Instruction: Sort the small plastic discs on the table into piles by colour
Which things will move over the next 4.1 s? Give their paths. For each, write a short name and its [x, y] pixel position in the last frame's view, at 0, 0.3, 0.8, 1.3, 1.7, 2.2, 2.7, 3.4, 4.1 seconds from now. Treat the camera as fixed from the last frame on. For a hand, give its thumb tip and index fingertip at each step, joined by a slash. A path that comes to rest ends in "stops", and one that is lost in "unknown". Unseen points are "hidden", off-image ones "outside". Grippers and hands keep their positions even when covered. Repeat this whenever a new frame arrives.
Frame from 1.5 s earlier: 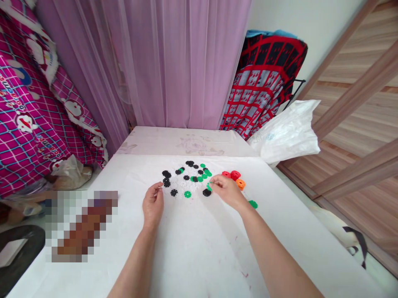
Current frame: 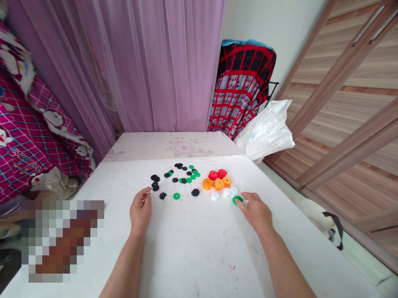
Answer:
green plastic disc: [191, 167] [191, 167] [191, 168] [208, 175] [227, 182] [237, 198] hidden hidden hidden
green plastic disc: [194, 171] [194, 171] [194, 171] [194, 171] [194, 171] [194, 171] [194, 171] [195, 167] [241, 196]
right hand: [239, 199]/[239, 196] [214, 181]/[211, 180] [193, 168]/[194, 167] [190, 168]/[191, 165] [229, 184]/[226, 178] [241, 201]/[237, 195] [212, 175]/[209, 175] [197, 171]/[197, 170] [245, 199]/[241, 199]

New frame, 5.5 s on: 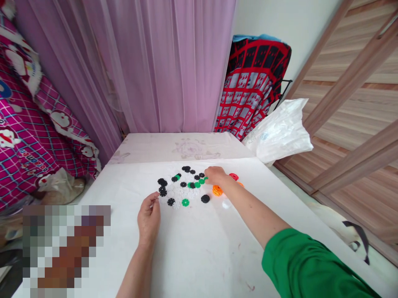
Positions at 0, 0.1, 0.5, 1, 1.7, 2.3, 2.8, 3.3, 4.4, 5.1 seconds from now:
green plastic disc: [206, 178] [206, 179] [234, 183] [252, 206] hidden hidden hidden hidden hidden hidden
green plastic disc: [202, 181] [202, 181] [202, 181] [202, 181] [202, 181] [201, 182] [220, 183] [254, 206] hidden hidden
green plastic disc: [198, 185] [198, 185] [198, 185] [198, 185] [198, 185] [198, 185] [198, 185] [198, 185] [195, 184] [251, 199]
left hand: [157, 199]/[158, 195] [157, 199]/[158, 194] [157, 199]/[158, 194] [157, 199]/[157, 194] [157, 199]/[157, 195] [157, 200]/[158, 196] [157, 200]/[158, 196] [157, 200]/[158, 195] [157, 199]/[158, 195] [154, 211]/[156, 204]
right hand: [208, 181]/[207, 179] [207, 182]/[207, 179] [236, 186]/[234, 184] [257, 208]/[253, 205] [208, 184]/[204, 181] [203, 185]/[201, 181] [223, 186]/[219, 183] [258, 208]/[256, 206] [196, 187]/[196, 185] [252, 202]/[247, 195]

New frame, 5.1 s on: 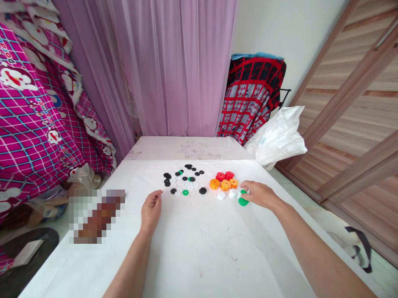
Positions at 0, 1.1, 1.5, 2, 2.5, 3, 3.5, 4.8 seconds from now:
green plastic disc: [191, 179] [191, 179] [191, 179] [191, 179] [197, 174] [247, 195] hidden hidden
left hand: [159, 196]/[161, 192] [158, 202]/[162, 198] stops
right hand: [244, 195]/[240, 189] [210, 182]/[205, 182] [192, 180]/[190, 180] [191, 180]/[191, 179] [199, 177]/[199, 175] [249, 197]/[247, 193] [246, 192]/[243, 191] [184, 174]/[182, 173]

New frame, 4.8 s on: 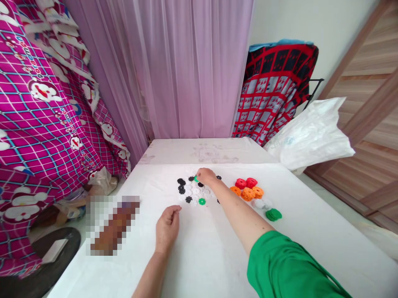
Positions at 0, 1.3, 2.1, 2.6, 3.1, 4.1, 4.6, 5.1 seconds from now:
green plastic disc: [202, 201] [202, 201] [202, 201] [202, 200] [214, 206] hidden hidden hidden
left hand: [175, 212]/[179, 209] [177, 210]/[179, 207] [177, 210]/[179, 207] [175, 211]/[178, 206] [176, 211]/[179, 207] [176, 210]/[178, 207] [175, 212]/[179, 209] [190, 213]/[192, 201]
right hand: [199, 180]/[196, 178] [278, 207]/[279, 208] [286, 228]/[290, 233] [201, 203]/[201, 199] [216, 209]/[214, 205] [254, 188]/[252, 194] [197, 213]/[200, 221] [196, 212]/[200, 222]

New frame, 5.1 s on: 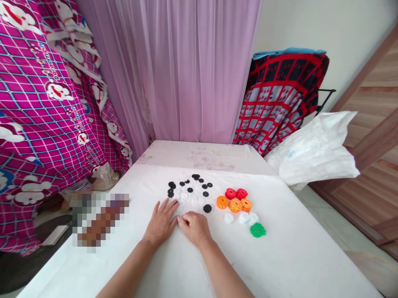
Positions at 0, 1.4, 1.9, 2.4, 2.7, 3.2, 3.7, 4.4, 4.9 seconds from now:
white plastic disc: hidden hidden hidden [196, 223] [193, 224] [200, 222] [233, 217] [230, 218] hidden
left hand: [175, 217]/[180, 205] [178, 225]/[181, 213] [176, 225]/[182, 213] [174, 228]/[185, 221] [165, 220]/[172, 214] [168, 222]/[175, 215] [169, 222]/[176, 216] [170, 223]/[176, 217] [170, 225]/[178, 220]
right hand: [181, 217]/[184, 227] [194, 223]/[197, 235] [194, 223]/[196, 234] [198, 229]/[197, 219] [190, 229]/[192, 218] [199, 223]/[202, 219] [232, 218]/[236, 215] [233, 218]/[235, 216] [220, 223]/[217, 221]

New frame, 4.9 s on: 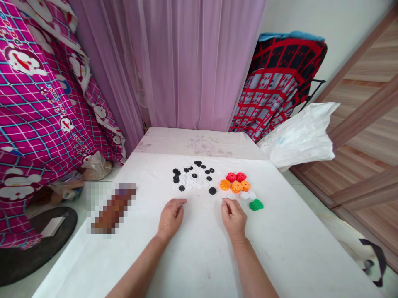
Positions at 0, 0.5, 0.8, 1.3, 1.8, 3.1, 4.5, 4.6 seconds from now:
black plastic disc: [207, 171] [207, 171] [207, 171] [207, 171] [207, 171] [212, 190] hidden hidden
black plastic disc: [209, 178] [209, 178] [209, 178] [209, 178] [209, 178] [209, 178] [214, 189] [213, 190]
left hand: [180, 207]/[186, 203] [173, 196]/[176, 191] [165, 183]/[165, 175] [162, 179]/[160, 172] stops
right hand: [225, 202]/[222, 201] [211, 206]/[206, 207] [209, 209]/[204, 209] [216, 172]/[214, 167] [213, 174]/[212, 170] [215, 189]/[214, 184] [217, 192]/[213, 186] [217, 192]/[213, 186]

